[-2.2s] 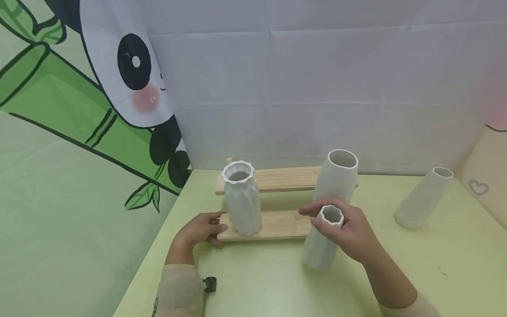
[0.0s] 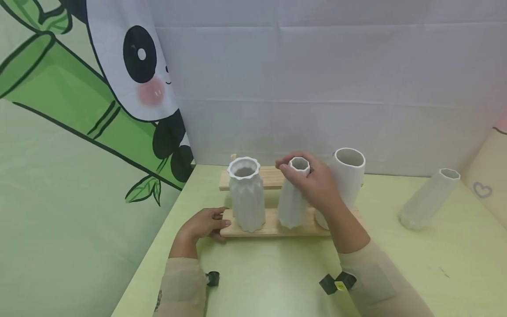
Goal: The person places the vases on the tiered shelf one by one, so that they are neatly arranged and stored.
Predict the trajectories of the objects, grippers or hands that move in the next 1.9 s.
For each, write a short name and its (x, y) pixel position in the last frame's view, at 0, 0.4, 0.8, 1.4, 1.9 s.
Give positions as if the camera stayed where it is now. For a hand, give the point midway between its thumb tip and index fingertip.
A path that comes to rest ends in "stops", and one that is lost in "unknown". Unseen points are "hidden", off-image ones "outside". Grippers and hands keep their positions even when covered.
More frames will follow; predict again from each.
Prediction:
slender white faceted vase: (294, 195) (292, 186) (286, 177) (279, 168) (270, 154)
right hand: (274, 165) (272, 154) (266, 146) (262, 133) (251, 118)

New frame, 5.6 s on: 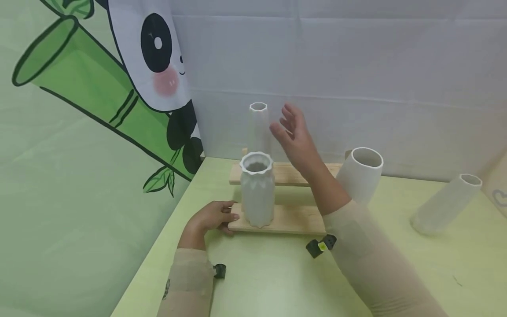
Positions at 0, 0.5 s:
right hand: (270, 114) (286, 155)

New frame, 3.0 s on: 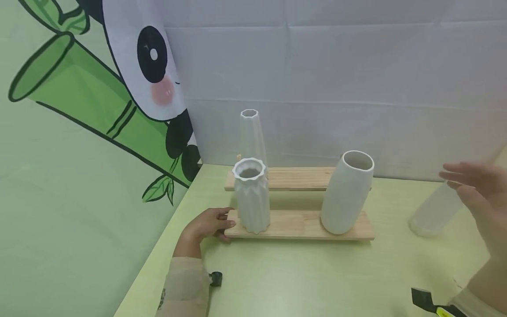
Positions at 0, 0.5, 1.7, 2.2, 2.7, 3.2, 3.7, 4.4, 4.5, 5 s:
slender white faceted vase: (440, 207) (440, 207) (449, 192) (450, 182) (449, 182) (449, 182) (449, 191) (450, 183) (449, 183) (445, 180)
left hand: (228, 214) (236, 212) stops
right hand: (447, 174) (490, 149) (448, 163) (446, 155) (446, 156) (445, 155) (450, 163) (446, 157) (444, 157) (436, 155)

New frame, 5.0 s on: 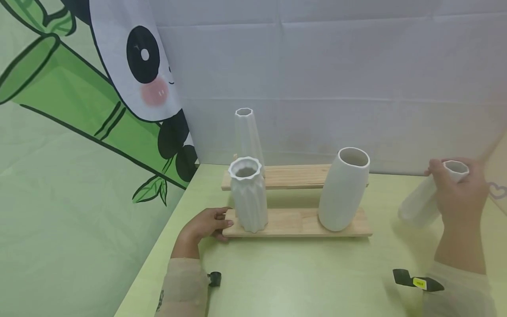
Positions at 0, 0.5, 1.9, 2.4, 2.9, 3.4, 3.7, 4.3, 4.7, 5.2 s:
slender white faceted vase: (429, 194) (425, 194) (403, 176) (397, 159) (388, 149) (377, 140) (366, 136) (350, 136) stops
right hand: (428, 164) (422, 162) (398, 141) (389, 123) (378, 113) (360, 107) (351, 106) (337, 109) stops

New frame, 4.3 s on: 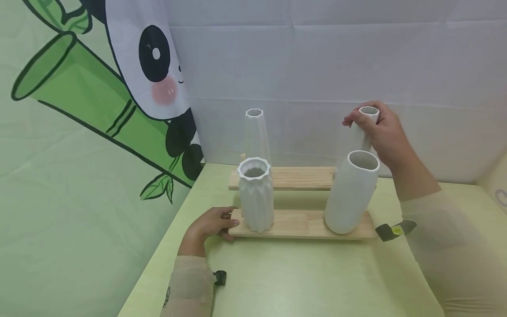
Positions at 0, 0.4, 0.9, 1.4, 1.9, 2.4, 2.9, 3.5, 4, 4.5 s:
right hand: (346, 115) (345, 117) (343, 117) (343, 116) (338, 120) (339, 119) (338, 119) (358, 109) (386, 137) (387, 178)

